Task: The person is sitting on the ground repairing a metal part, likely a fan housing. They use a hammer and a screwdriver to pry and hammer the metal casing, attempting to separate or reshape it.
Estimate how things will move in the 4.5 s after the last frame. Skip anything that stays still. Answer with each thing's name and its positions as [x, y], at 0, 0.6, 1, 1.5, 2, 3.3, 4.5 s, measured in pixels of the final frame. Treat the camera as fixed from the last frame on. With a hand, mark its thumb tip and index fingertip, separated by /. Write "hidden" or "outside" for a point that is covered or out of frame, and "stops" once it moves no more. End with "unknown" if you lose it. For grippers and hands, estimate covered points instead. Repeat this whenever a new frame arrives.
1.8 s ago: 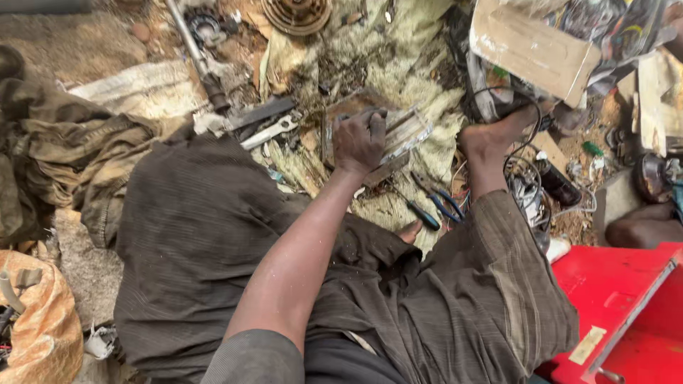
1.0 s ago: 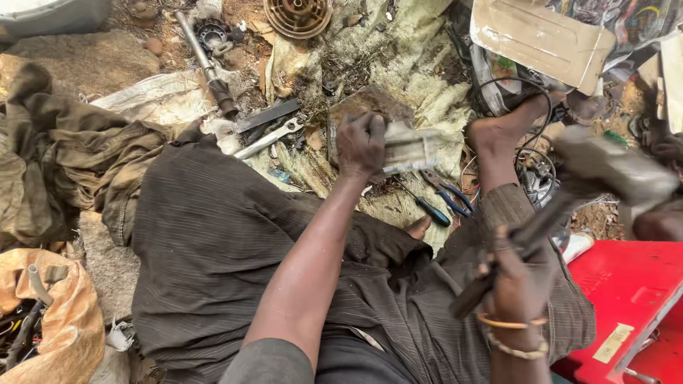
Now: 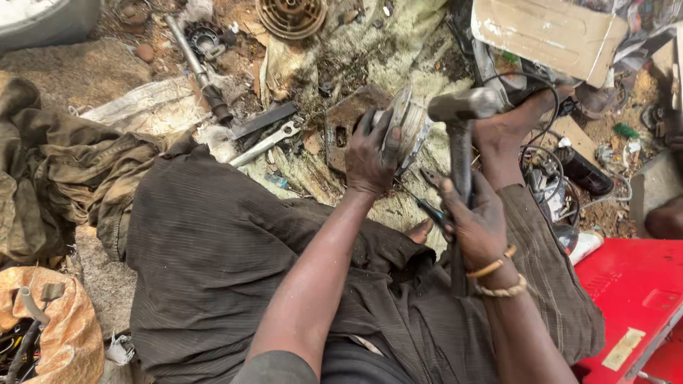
round silver metal housing: [406, 130] [409, 126] [409, 126] [396, 114] [362, 136] [370, 121] [401, 134]
metal-handled sledge hammer: [461, 165] [470, 174] [474, 179] [464, 225] [396, 233] stops
left hand: [396, 133]/[387, 109] [393, 130]/[386, 109] [382, 134]/[378, 123] [371, 138]/[360, 137] [364, 88]/[338, 81] [375, 121]/[348, 97] [396, 127]/[378, 108]
right hand: [447, 184]/[452, 184] [509, 107]/[516, 114] [490, 154]/[493, 161] [442, 237]/[446, 240] [387, 240]/[388, 236] [383, 243]/[389, 230] [387, 246]/[392, 233]

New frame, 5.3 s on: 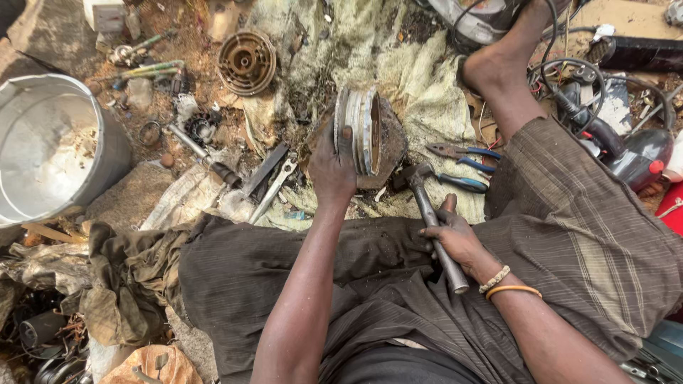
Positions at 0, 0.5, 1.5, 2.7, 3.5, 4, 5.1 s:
round silver metal housing: [359, 130] [362, 124] [375, 118] [375, 117] [383, 117] [431, 122] [377, 113]
metal-handled sledge hammer: [430, 219] [436, 215] [434, 147] [430, 143] [489, 134] [546, 124] [438, 127]
left hand: [350, 131]/[328, 116] [393, 161]/[330, 117] [406, 156]/[352, 120] [410, 142]/[350, 109] [408, 147]/[357, 118] [444, 165]/[406, 121] [403, 146]/[344, 125]
right hand: [425, 232]/[430, 216] [423, 218]/[426, 212] [424, 176]/[435, 174] [419, 167]/[427, 164] [424, 41]/[437, 31] [496, 173]/[514, 167] [424, 161]/[441, 158]

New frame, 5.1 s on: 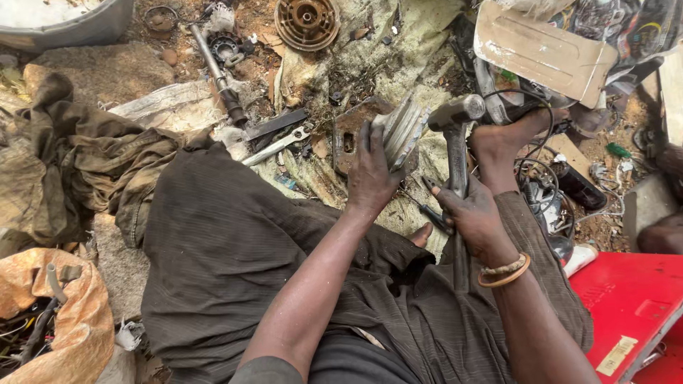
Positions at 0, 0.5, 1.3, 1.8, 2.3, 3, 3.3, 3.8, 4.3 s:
round silver metal housing: [402, 130] [401, 132] [430, 150] [401, 132] [406, 136] [398, 133] [404, 133] [402, 136] [393, 132]
metal-handled sledge hammer: [458, 165] [457, 166] [581, 180] [476, 167] [529, 188] [627, 227] [448, 179] [530, 216] [647, 270]
left hand: [406, 168]/[371, 124] [398, 169]/[375, 125] [411, 158]/[392, 122] [396, 169]/[368, 136] [395, 178]/[371, 132] [401, 172]/[366, 137] [404, 171]/[368, 136] [400, 179]/[366, 140] [405, 173]/[361, 137]
right hand: [435, 187]/[446, 191] [438, 185]/[446, 185] [503, 188]/[514, 194] [443, 193]/[454, 196] [493, 102]/[500, 94] [571, 218]/[587, 221] [426, 200]/[435, 195] [492, 90]/[506, 84] [650, 209]/[658, 206]

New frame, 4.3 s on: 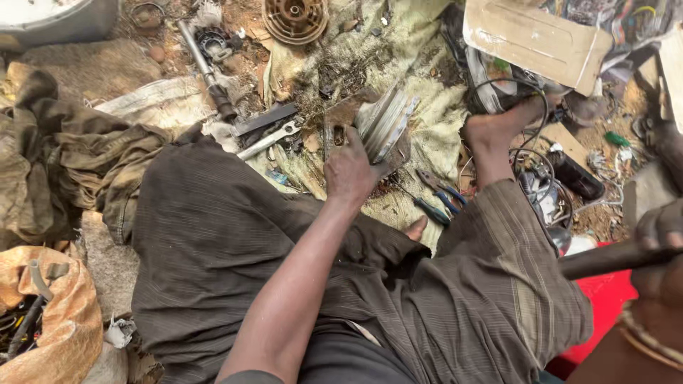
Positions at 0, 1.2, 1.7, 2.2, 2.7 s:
round silver metal housing: [385, 125] [396, 135] [392, 125] [397, 129] [392, 124]
metal-handled sledge hammer: [640, 254] [595, 186] [522, 151] [532, 195] [454, 166]
left hand: [398, 166]/[353, 131] [397, 163]/[359, 130] [396, 160]/[350, 120] [389, 177]/[361, 146] [396, 168]/[355, 128]
right hand: [643, 191]/[650, 188] [517, 189]/[535, 194] [481, 183]/[493, 187] [467, 124]/[482, 126] [433, 185]/[444, 189]

